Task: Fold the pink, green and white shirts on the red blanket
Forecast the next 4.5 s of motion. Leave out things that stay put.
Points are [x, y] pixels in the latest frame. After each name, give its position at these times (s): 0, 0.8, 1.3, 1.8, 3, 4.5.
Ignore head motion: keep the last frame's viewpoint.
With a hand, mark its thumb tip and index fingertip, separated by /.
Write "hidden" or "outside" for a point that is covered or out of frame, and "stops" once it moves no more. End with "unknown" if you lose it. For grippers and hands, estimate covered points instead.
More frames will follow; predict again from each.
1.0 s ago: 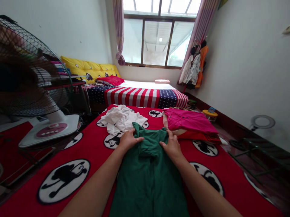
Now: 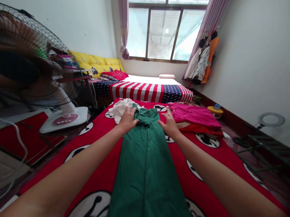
green T-shirt with gold print: [146, 154] [146, 163] [147, 166] [147, 164] [148, 188] [145, 156]
left hand: [138, 119]/[137, 108] outside outside [98, 203]/[118, 202] [101, 166]/[105, 161] [141, 134]/[134, 124]
right hand: [159, 120]/[160, 114] outside outside [199, 210]/[181, 205] [214, 175]/[198, 171] [152, 133]/[161, 124]

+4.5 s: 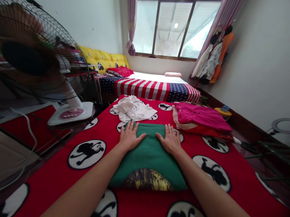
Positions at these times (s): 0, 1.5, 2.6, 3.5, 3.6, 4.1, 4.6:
green T-shirt with gold print: [148, 156] [147, 152] [180, 180] [189, 189] [191, 190] [224, 182] [209, 110]
left hand: [145, 134]/[138, 123] [126, 181]/[137, 176] [183, 108]/[182, 96] [175, 215]/[177, 205] [179, 211]/[180, 201] [185, 159]/[180, 150] [194, 108]/[190, 106]
right hand: [156, 133]/[166, 124] [185, 186]/[169, 176] unknown

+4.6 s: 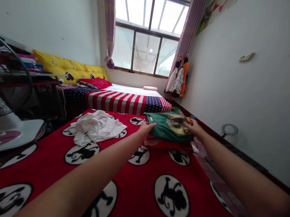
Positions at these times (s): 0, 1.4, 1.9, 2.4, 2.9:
green T-shirt with gold print: [169, 125] [167, 132] stops
white T-shirt with blue lettering: [96, 126] [96, 126] [100, 126] [95, 126] [91, 187]
left hand: [157, 124]/[154, 122] [125, 155]/[126, 141] [93, 129]/[84, 119] [88, 125]/[90, 124] outside

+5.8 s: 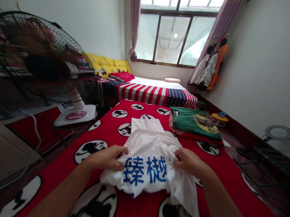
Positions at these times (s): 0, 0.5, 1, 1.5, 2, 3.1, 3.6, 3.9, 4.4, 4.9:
white T-shirt with blue lettering: [150, 158] [150, 159] [152, 157] [153, 179] [144, 134] [148, 136] [143, 141] [130, 162] [130, 153] [133, 157]
left hand: [123, 167]/[128, 157] [122, 182]/[137, 156] [129, 172]/[136, 171] unknown
right hand: [177, 162]/[177, 161] [176, 161]/[173, 157] [172, 161]/[167, 148] [194, 183]/[185, 165] [181, 109]/[182, 99] [157, 186]/[146, 174] [210, 179]/[200, 169] unknown

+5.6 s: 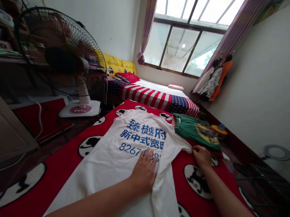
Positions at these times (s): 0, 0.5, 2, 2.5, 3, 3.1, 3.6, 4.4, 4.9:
white T-shirt with blue lettering: [134, 157] [132, 163] [140, 161] [140, 161] [145, 156] [145, 157] [142, 156] [139, 151] [144, 151]
left hand: [157, 172]/[159, 157] [168, 194]/[166, 165] [167, 192]/[166, 167] [144, 134]/[142, 128] [143, 134]/[141, 127] [143, 134]/[141, 127] [143, 134]/[141, 127] [126, 123]/[130, 119] [143, 129]/[136, 115]
right hand: [193, 147]/[193, 147] [165, 202]/[169, 203] outside [153, 145]/[150, 142] [166, 122]/[167, 122] [164, 123]/[166, 122] [158, 119]/[159, 115] [147, 127]/[149, 122] [147, 127]/[149, 122]

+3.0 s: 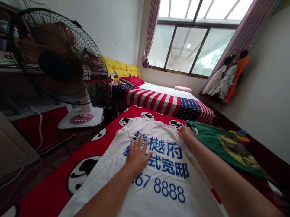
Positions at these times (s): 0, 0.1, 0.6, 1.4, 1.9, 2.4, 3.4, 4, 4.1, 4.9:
white T-shirt with blue lettering: [154, 178] [154, 179] [152, 181] [147, 177] [154, 178] [148, 177] [150, 179] [152, 181] [152, 181] [149, 183]
left hand: [152, 152]/[149, 141] [152, 152]/[149, 141] [152, 152]/[149, 141] [130, 137]/[135, 131] [151, 146]/[143, 127] [127, 129]/[122, 119] unknown
right hand: [179, 134]/[179, 132] [176, 134]/[178, 132] [169, 129]/[170, 124] [156, 140]/[158, 133] [156, 140]/[158, 134] [156, 140]/[158, 133] [153, 125]/[155, 120] [171, 128]/[174, 125] [172, 130]/[175, 128] [149, 127]/[153, 122]

